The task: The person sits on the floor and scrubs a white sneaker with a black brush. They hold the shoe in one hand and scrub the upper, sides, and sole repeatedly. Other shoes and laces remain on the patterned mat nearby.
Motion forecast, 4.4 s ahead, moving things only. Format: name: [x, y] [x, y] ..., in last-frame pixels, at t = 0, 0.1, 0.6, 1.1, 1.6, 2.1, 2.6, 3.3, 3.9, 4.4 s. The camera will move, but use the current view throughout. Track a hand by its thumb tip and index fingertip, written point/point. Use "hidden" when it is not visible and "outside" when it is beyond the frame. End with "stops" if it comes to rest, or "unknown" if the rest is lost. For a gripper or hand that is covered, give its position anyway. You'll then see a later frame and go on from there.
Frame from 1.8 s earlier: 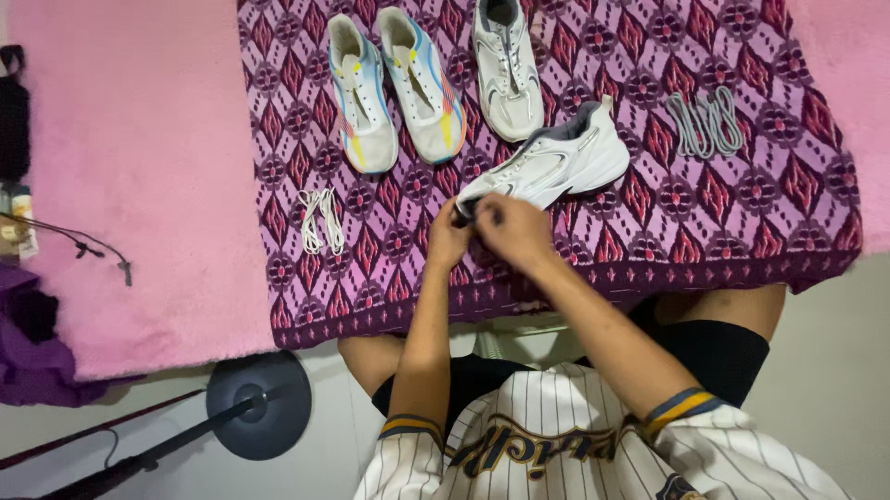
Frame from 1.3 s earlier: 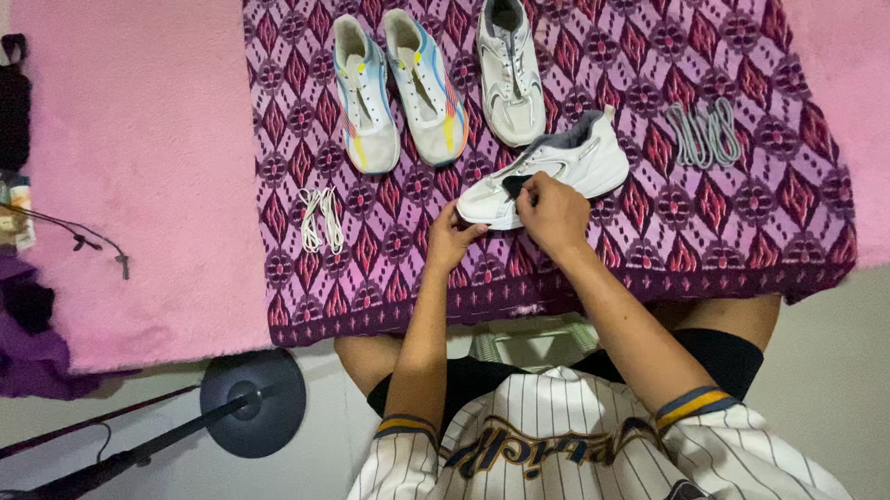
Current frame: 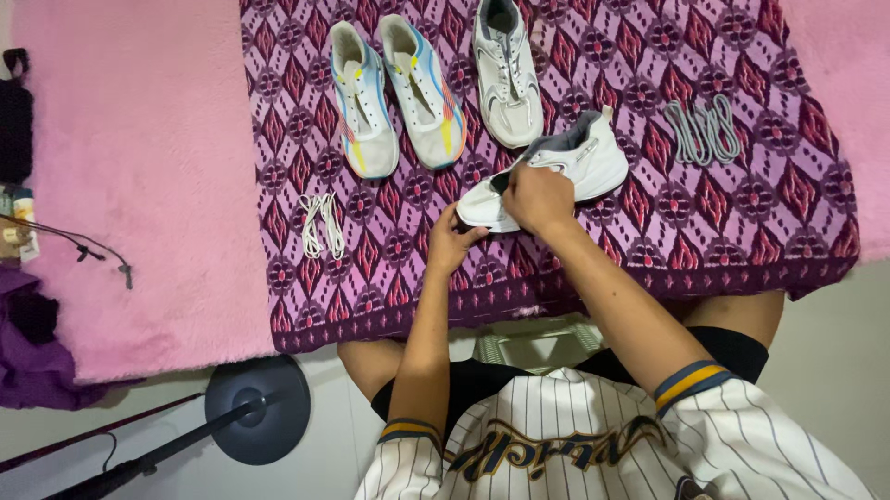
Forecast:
white sneaker with gray lining: [548, 165] [548, 169] [537, 178] [545, 172] [545, 167] [542, 161] [551, 170] [548, 170] [531, 183] [554, 168]
black cloth-like scrubber: [502, 182] [490, 190] [575, 157] [516, 206] [512, 201] [499, 203] [484, 207] [465, 212] [531, 159] [489, 183]
left hand: [489, 229]/[470, 204] [488, 229]/[470, 203] [487, 227]/[471, 203] [484, 225]/[469, 203] [480, 222]/[466, 199] [474, 211]/[468, 198] [465, 222]/[464, 210] [474, 224]/[466, 205] [489, 227]/[471, 203] [488, 228]/[472, 205]
right hand: [508, 191]/[515, 190] [495, 198]/[503, 197] [582, 158]/[587, 155] [520, 212]/[526, 208] [520, 204]/[519, 199] [501, 210]/[505, 205] [450, 207]/[454, 205] [474, 215]/[481, 211] [538, 164]/[545, 160] [493, 193]/[502, 189]

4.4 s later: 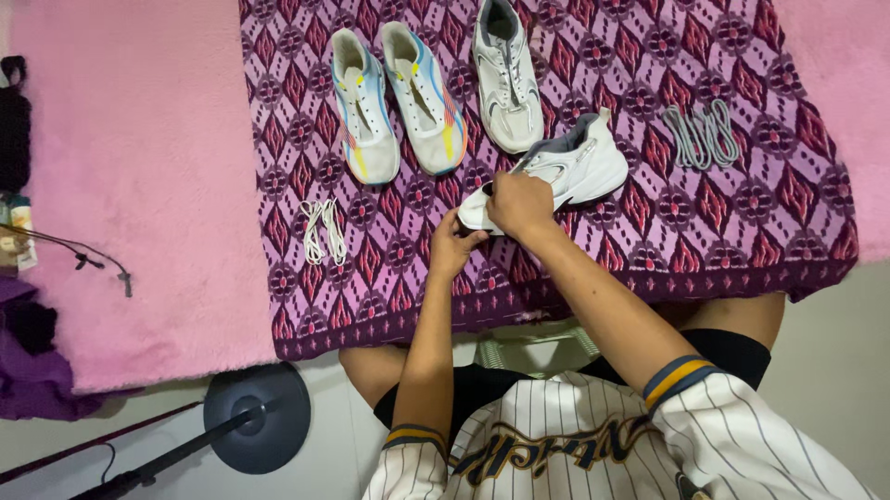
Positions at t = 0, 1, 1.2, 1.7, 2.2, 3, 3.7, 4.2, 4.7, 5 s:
white sneaker with gray lining: [553, 172] [547, 171] [550, 175] [536, 176] [554, 172] [546, 164] [543, 166] [543, 187] stops
black cloth-like scrubber: [489, 187] [473, 203] [450, 229] [540, 173] [454, 218] [473, 205] [571, 185] [617, 176] [607, 169] [619, 161]
left hand: [489, 233]/[472, 210] [483, 230]/[469, 208] [472, 228]/[469, 208] [488, 225]/[471, 204] [467, 221]/[466, 214] [471, 213]/[470, 206] [472, 213]/[469, 207] [480, 226]/[468, 202] [495, 226]/[468, 200] [492, 222]/[468, 198]
right hand: [493, 198]/[502, 193] [483, 208]/[489, 206] [457, 234]/[462, 230] [543, 180]/[548, 173] [459, 221]/[465, 218] [475, 214]/[486, 209] [579, 187]/[583, 177] [624, 176]/[625, 169] [606, 183]/[609, 172] [624, 159]/[630, 153]

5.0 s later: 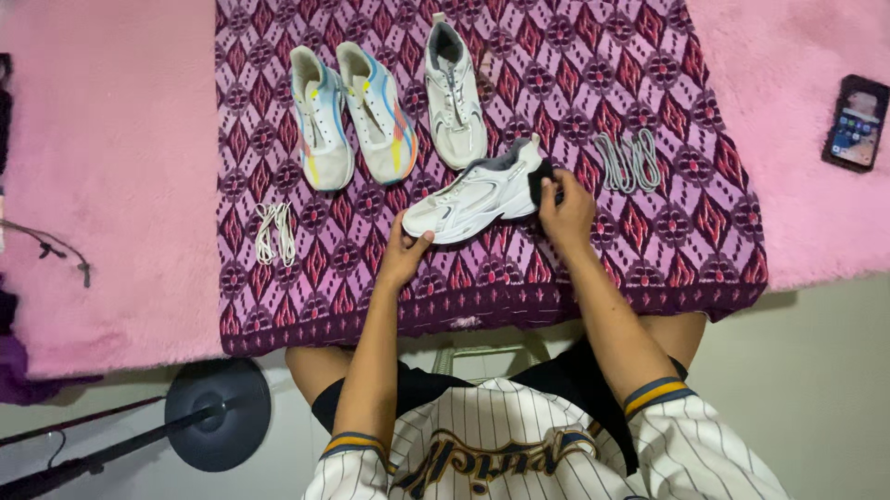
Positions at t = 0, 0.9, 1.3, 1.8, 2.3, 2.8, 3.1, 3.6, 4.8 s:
white sneaker with gray lining: [476, 199] [476, 199] [478, 196] [476, 206] [480, 208] [480, 230] [468, 233] [494, 223] [485, 214]
black cloth-like scrubber: [542, 181] [530, 170] [546, 140] [499, 176] [555, 196] [546, 250] [549, 258] [478, 320] [573, 203]
left hand: [429, 231]/[411, 207] [430, 233]/[411, 209] [429, 233]/[411, 209] [435, 240]/[412, 212] [436, 246]/[411, 212] [398, 239]/[401, 221] [384, 220]/[389, 201] [518, 155]/[533, 149] [410, 209]/[415, 200]
right hand: [545, 179]/[552, 174] [531, 179]/[540, 180] [549, 143]/[552, 143] [497, 192]/[499, 187] [562, 166]/[567, 165] [563, 210]/[556, 205] [565, 223]/[569, 217] [464, 298]/[468, 281] [568, 174]/[569, 180]

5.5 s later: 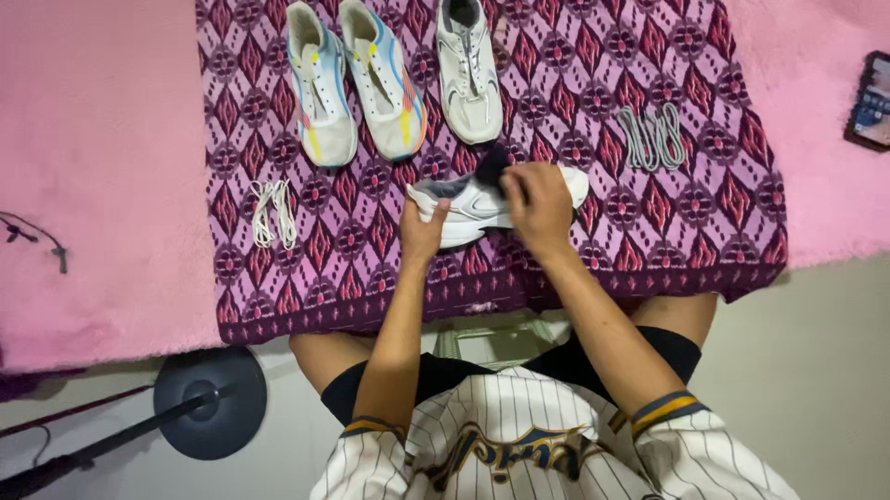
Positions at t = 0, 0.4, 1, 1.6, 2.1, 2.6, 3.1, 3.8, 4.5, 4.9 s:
white sneaker with gray lining: [492, 203] [494, 205] [492, 191] [486, 183] [486, 178] [489, 183] [487, 188] [492, 194] stops
black cloth-like scrubber: [494, 167] [505, 176] [584, 170] [504, 166] [587, 183] [627, 167] [493, 180] [593, 162] [536, 171] [576, 155]
left hand: [448, 200]/[433, 186] [447, 190]/[436, 187] [440, 185]/[428, 177] [436, 167]/[427, 164] [433, 165]/[422, 160] [434, 172]/[424, 169] [439, 181]/[430, 177] [441, 193]/[429, 182] [444, 191]/[432, 181] [463, 219]/[436, 189]
right hand: [509, 179]/[515, 172] [516, 216]/[508, 193] [586, 164]/[592, 164] [521, 191]/[513, 175] [592, 196]/[600, 176] [608, 190]/[636, 167] [507, 206]/[495, 182] [607, 163]/[625, 157] [549, 191]/[545, 169] [575, 166]/[576, 153]

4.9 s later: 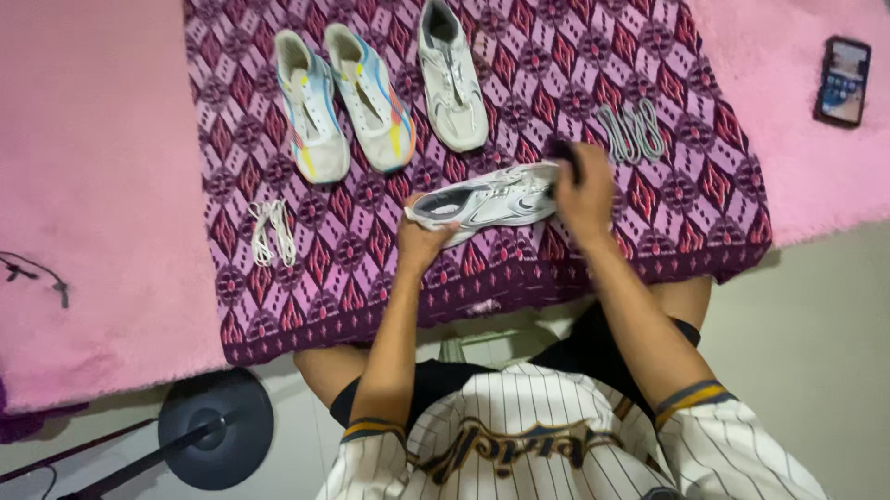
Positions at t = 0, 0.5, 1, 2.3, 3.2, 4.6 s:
white sneaker with gray lining: [487, 200] [490, 205] [477, 173] [477, 167] [479, 176] [482, 175]
black cloth-like scrubber: [562, 154] [552, 171] [482, 188] [436, 189] [572, 135] [447, 198]
left hand: [459, 224]/[431, 199] [469, 241]/[438, 205] [450, 200]/[433, 186] [433, 194]/[419, 187] [440, 198]/[421, 187] [437, 203]/[419, 189]
right hand: [562, 164]/[561, 152] [553, 181]/[558, 169] [494, 203]/[490, 185] [439, 204]/[441, 187] [567, 133]/[575, 128] [462, 213]/[455, 194]

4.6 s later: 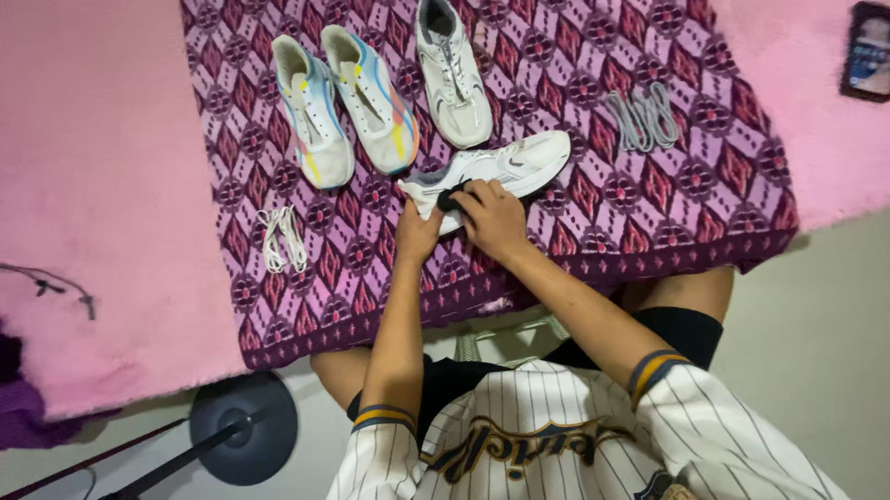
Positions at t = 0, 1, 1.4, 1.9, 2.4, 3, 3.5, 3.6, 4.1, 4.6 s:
white sneaker with gray lining: [487, 171] [492, 194] [495, 200] [498, 197] [496, 196] [497, 195] [482, 164] stops
black cloth-like scrubber: [451, 199] [552, 158] [509, 195] [585, 165] [498, 202] [593, 165] [472, 186] [479, 186] [567, 127] [454, 192]
left hand: [441, 202]/[423, 188] [462, 219]/[438, 201] [467, 234]/[443, 204] [469, 237]/[440, 204] [470, 237]/[442, 205] [465, 227]/[441, 204] [422, 179]/[427, 184] [423, 179]/[426, 183] [418, 180]/[423, 183] [413, 181]/[419, 182]
right hand: [466, 213]/[458, 194] [551, 167]/[549, 153] [520, 211]/[515, 192] [589, 172]/[591, 154] [511, 215]/[505, 198] [592, 172]/[595, 154] [484, 202]/[472, 186] [496, 203]/[484, 185] [565, 128]/[571, 116] [467, 209]/[456, 191]

